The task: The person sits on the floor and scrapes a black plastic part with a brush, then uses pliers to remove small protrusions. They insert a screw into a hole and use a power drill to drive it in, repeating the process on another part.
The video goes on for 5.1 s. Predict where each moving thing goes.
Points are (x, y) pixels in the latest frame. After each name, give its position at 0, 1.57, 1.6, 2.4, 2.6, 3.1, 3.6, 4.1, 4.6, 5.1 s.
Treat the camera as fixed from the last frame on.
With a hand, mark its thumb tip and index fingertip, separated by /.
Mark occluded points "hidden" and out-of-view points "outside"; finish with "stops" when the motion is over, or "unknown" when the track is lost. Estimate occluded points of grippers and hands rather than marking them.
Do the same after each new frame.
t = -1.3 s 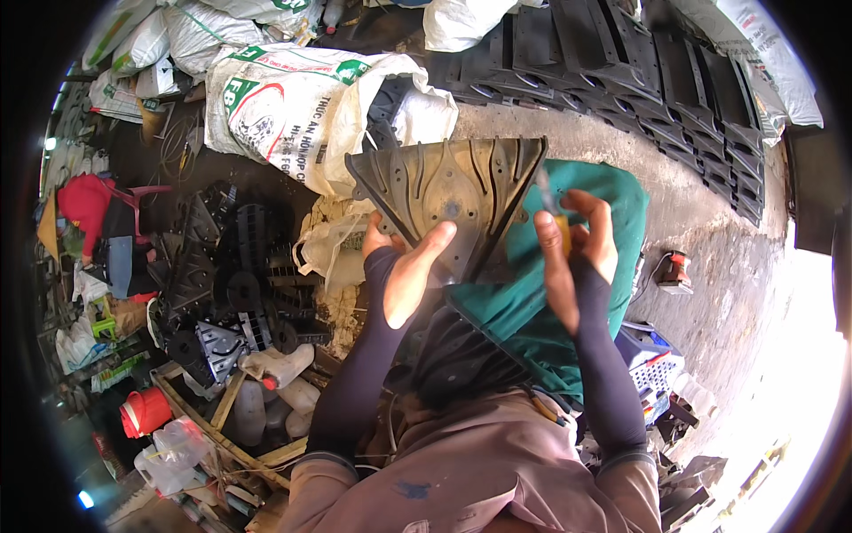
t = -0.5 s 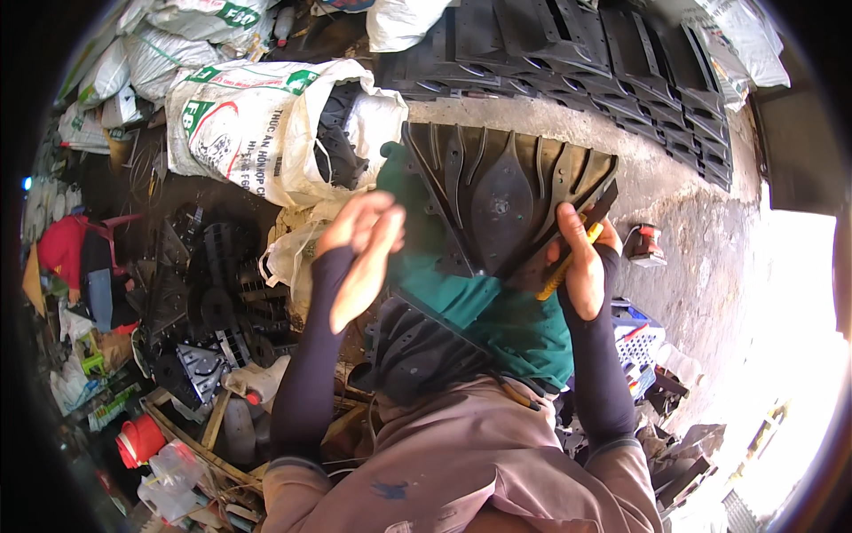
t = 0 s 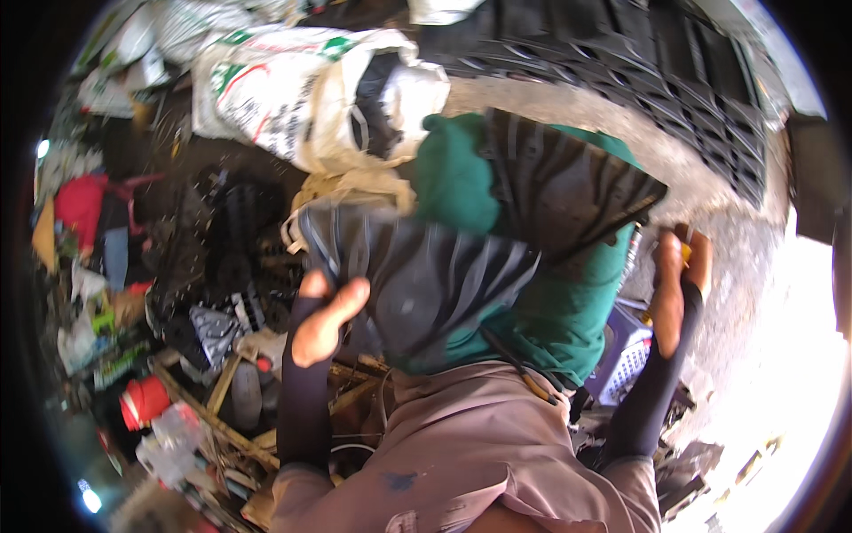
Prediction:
black triangular plastic part with curved base: (415, 280) (427, 214) (428, 207) (433, 200) (435, 201) (427, 206) (426, 200) (440, 214) (588, 239) (769, 260)
yellow utility knife: (684, 249) (524, 265) (525, 260) (511, 264) (511, 267) (516, 242) (521, 238) (537, 362) stops
left hand: (365, 292)/(370, 257) (368, 243)/(375, 214) (367, 240)/(374, 211) (374, 237)/(368, 200) (376, 237)/(380, 211) (399, 264)/(365, 215) (377, 240)/(373, 211) (375, 260)/(384, 215) (452, 233)/(471, 197) (522, 156)/(465, 127)
right hand: (668, 237)/(674, 234) (484, 269)/(501, 253) (486, 262)/(502, 247) (492, 273)/(521, 249) (493, 277)/(523, 249) (500, 248)/(519, 229) (516, 244)/(533, 234) (526, 363)/(532, 338) (581, 370)/(593, 319) (720, 332)/(760, 302)

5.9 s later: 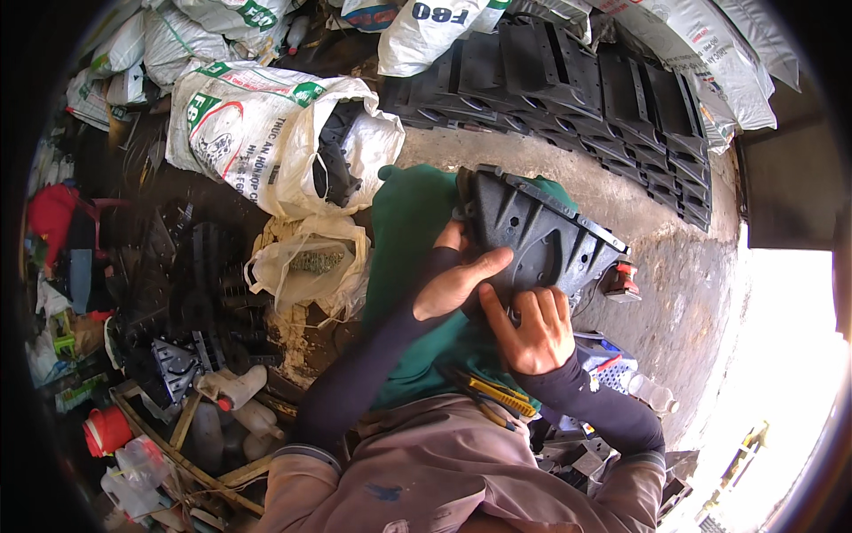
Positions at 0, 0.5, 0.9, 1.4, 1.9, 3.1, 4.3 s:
black ribbed triangular plastic plate: (467, 193) (461, 197) (462, 209) (459, 209) (504, 182) (527, 271) (541, 266)
black triangular plastic part with curved base: (539, 243) (536, 244) (535, 244) (532, 245) (509, 247) (545, 325) (514, 320)
left hand: (510, 256)/(503, 215) (512, 248)/(512, 217) (512, 249)/(515, 219) (513, 248)/(507, 217) (472, 286)/(475, 246) (463, 354)/(461, 327) (434, 352)/(439, 325)
right hand: (507, 325)/(489, 287) (509, 330)/(487, 294) (503, 327)/(483, 295) (501, 330)/(482, 296) (623, 239)/(595, 219) (615, 214)/(586, 208) (598, 214)/(558, 202)

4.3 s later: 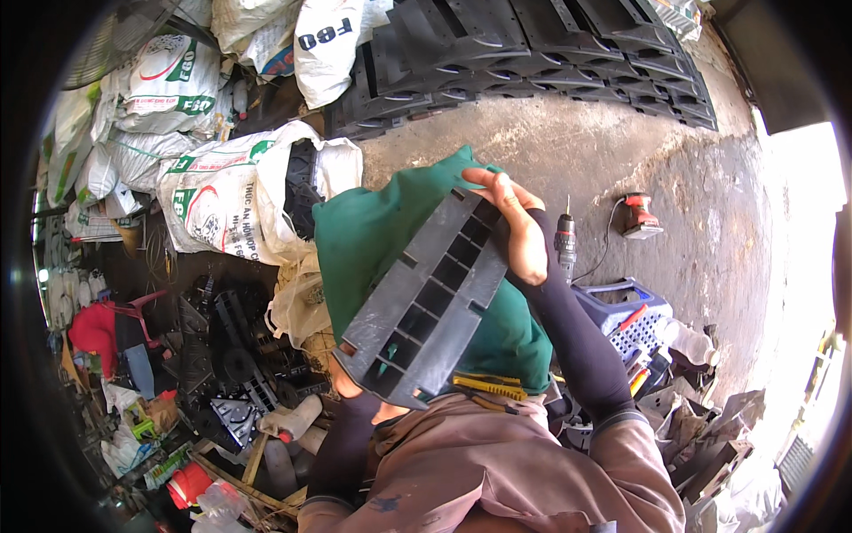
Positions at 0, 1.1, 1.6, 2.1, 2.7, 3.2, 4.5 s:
black ribbed triangular plastic plate: (399, 277) (366, 269) (370, 230) (400, 273) (393, 247) (364, 256) (389, 218)
black triangular plastic part with curved base: (450, 320) (407, 314) (415, 285) (467, 235) (596, 129) (441, 219) (416, 266)
left hand: (390, 364)/(392, 337) (369, 344)/(348, 310) (318, 269)/(354, 247) (314, 257)/(356, 252) (324, 247)/(354, 230) (314, 269)/(346, 249) (363, 276)/(362, 253)
right hand: (504, 173)/(467, 175) (452, 277)/(487, 205) (476, 210)/(504, 187) (481, 184)/(499, 172) (539, 165)/(506, 183) (466, 170)/(487, 165) (507, 195)/(522, 169)

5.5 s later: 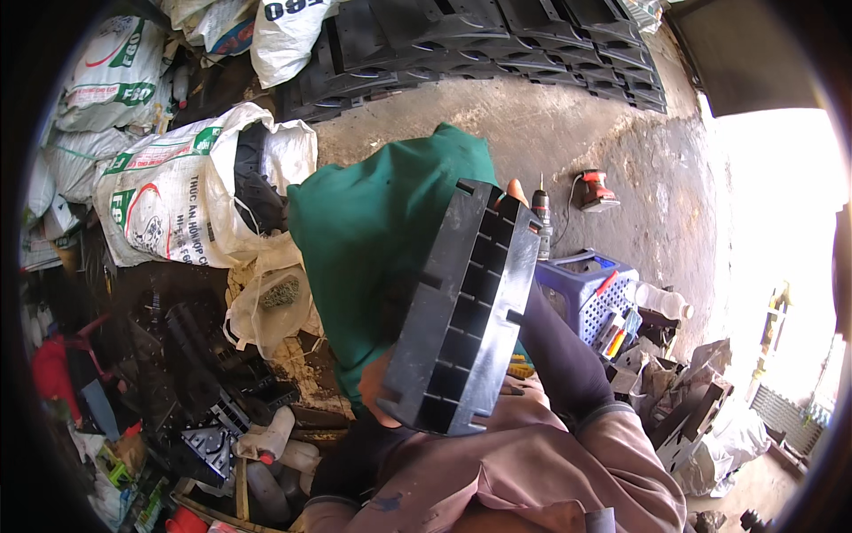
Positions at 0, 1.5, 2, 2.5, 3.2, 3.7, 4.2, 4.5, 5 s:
black ribbed triangular plastic plate: (433, 296) (396, 250) (411, 279) (424, 310) (371, 279) (382, 286) stops
black triangular plastic part with curved base: (490, 317) (409, 313) (437, 337) (452, 361) (571, 315) (537, 121) (488, 166) (480, 172) hidden
black triangular plastic part with curved base: hidden hidden hidden hidden hidden (244, 198) (261, 193) (261, 189) (274, 122)
left hand: (406, 362)/(408, 343) (343, 331)/(334, 296) (349, 347)/(326, 286) (320, 390)/(372, 342) (321, 284)/(345, 284) (280, 227)/(288, 234) (292, 220)/(285, 219) (262, 207)/(260, 210) (251, 149)/(256, 140)
right hand: (517, 184)/(471, 195) (567, 272)/(499, 231) (471, 362)/(536, 230) (489, 371)/(540, 293) (644, 292)/(612, 264) (601, 114)/(590, 129) (529, 163)/(515, 173) (524, 168)/(512, 178) (341, 116)/(368, 90)

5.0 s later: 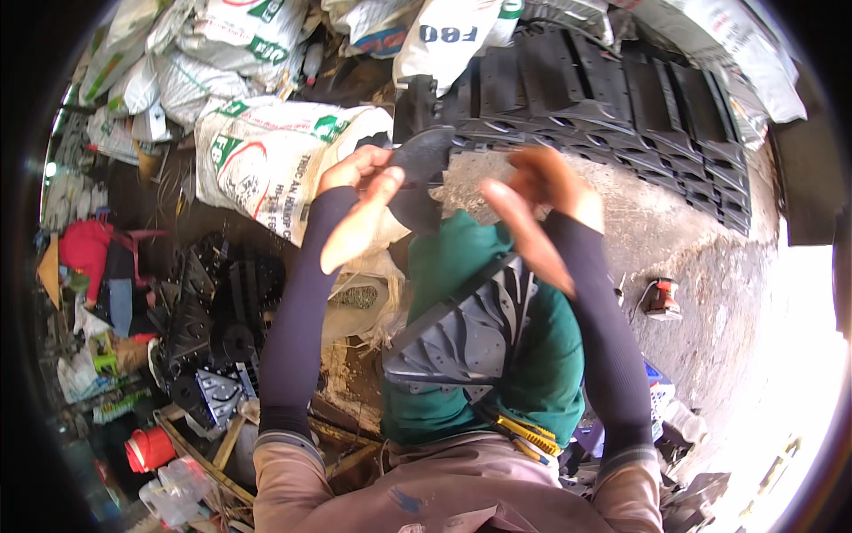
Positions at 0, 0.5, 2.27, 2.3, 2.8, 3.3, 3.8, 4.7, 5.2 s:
black triangular plastic part with curved base: (419, 153) (336, 175) (394, 296) (393, 296) (361, 293) (330, 271) (351, 297) (381, 330) (382, 345)
yellow utility knife: (527, 433) (527, 433) (459, 322) (460, 320) (425, 382) (495, 313) (472, 347) (434, 394) (446, 364)
left hand: (395, 173)/(400, 165) (203, 208)/(203, 163) (358, 276)/(363, 282) (358, 280)/(364, 286) (291, 266)/(323, 276) (251, 280)/(274, 275) (229, 312)/(277, 267) (307, 233)/(353, 257) (317, 252)/(360, 275)
right hand: (494, 187)/(518, 166) (586, 258)/(578, 250) (443, 326)/(442, 229) (445, 327)/(440, 236) (423, 381)/(408, 303) (482, 315)/(483, 255) (423, 335)/(420, 291) (437, 388)/(420, 288) (434, 363)/(437, 235)

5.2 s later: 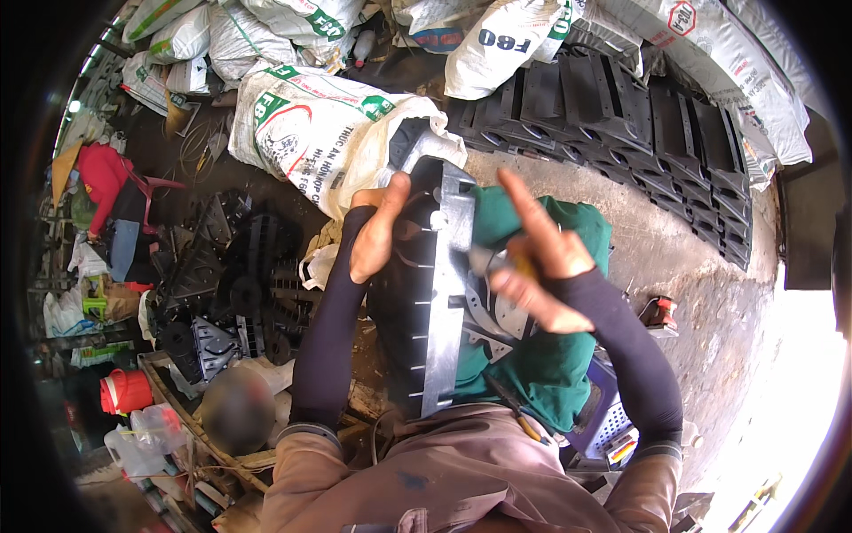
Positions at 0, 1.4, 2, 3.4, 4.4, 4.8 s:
black ribbed triangular plastic plate: (495, 306) (495, 306) (495, 306) (489, 293) (504, 207) (502, 210)
black triangular plastic part with curved base: (426, 282) (440, 287) (442, 249) (602, 270) (511, 248) (514, 268)
yellow utility knife: (516, 266) (542, 242) (579, 236) (539, 404) stops
left hand: (399, 171)/(418, 213) (444, 184)/(445, 201) (403, 166)/(415, 184) (480, 360)/(464, 318) (495, 271)/(497, 246) (496, 287)/(492, 266)
right hand: (495, 279)/(511, 172) (524, 239)/(521, 177) (561, 223)/(557, 195) (661, 320)/(648, 287) (500, 299)/(497, 234) (590, 234)/(595, 225)

